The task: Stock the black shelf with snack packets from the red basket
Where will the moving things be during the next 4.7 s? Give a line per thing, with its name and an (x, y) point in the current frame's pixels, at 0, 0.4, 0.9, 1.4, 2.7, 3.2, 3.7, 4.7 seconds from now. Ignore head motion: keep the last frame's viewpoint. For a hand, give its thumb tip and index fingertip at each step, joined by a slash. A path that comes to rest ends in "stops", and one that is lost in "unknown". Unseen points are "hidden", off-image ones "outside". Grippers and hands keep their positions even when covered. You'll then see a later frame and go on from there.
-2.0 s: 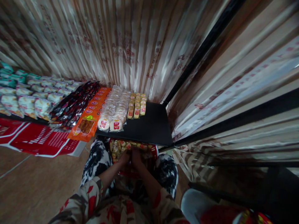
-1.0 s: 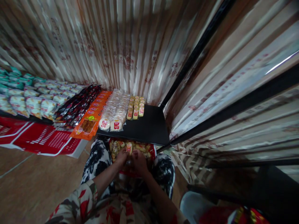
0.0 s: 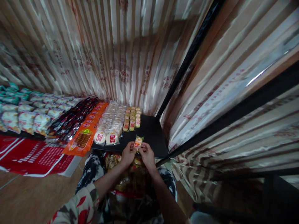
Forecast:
small yellow snack packet with red label: (138, 142) (139, 132) (138, 125) stops
small yellow snack packet with red label: hidden hidden hidden hidden hidden hidden (124, 160) (143, 146)
left hand: (136, 148)/(136, 145) (136, 141)/(137, 133) (136, 137)/(138, 131) (134, 139)/(138, 133) unknown
right hand: (139, 147)/(140, 144) (140, 133)/(141, 132) (140, 128)/(140, 126) (140, 129)/(141, 125) unknown

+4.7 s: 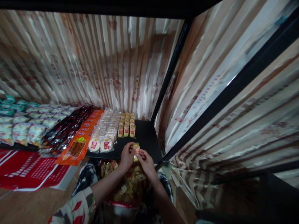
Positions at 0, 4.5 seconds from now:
small yellow snack packet with red label: (136, 151) (137, 117)
left hand: (134, 149)/(134, 145) (114, 173)/(113, 169)
right hand: (137, 153)/(136, 151) (118, 171)/(116, 167)

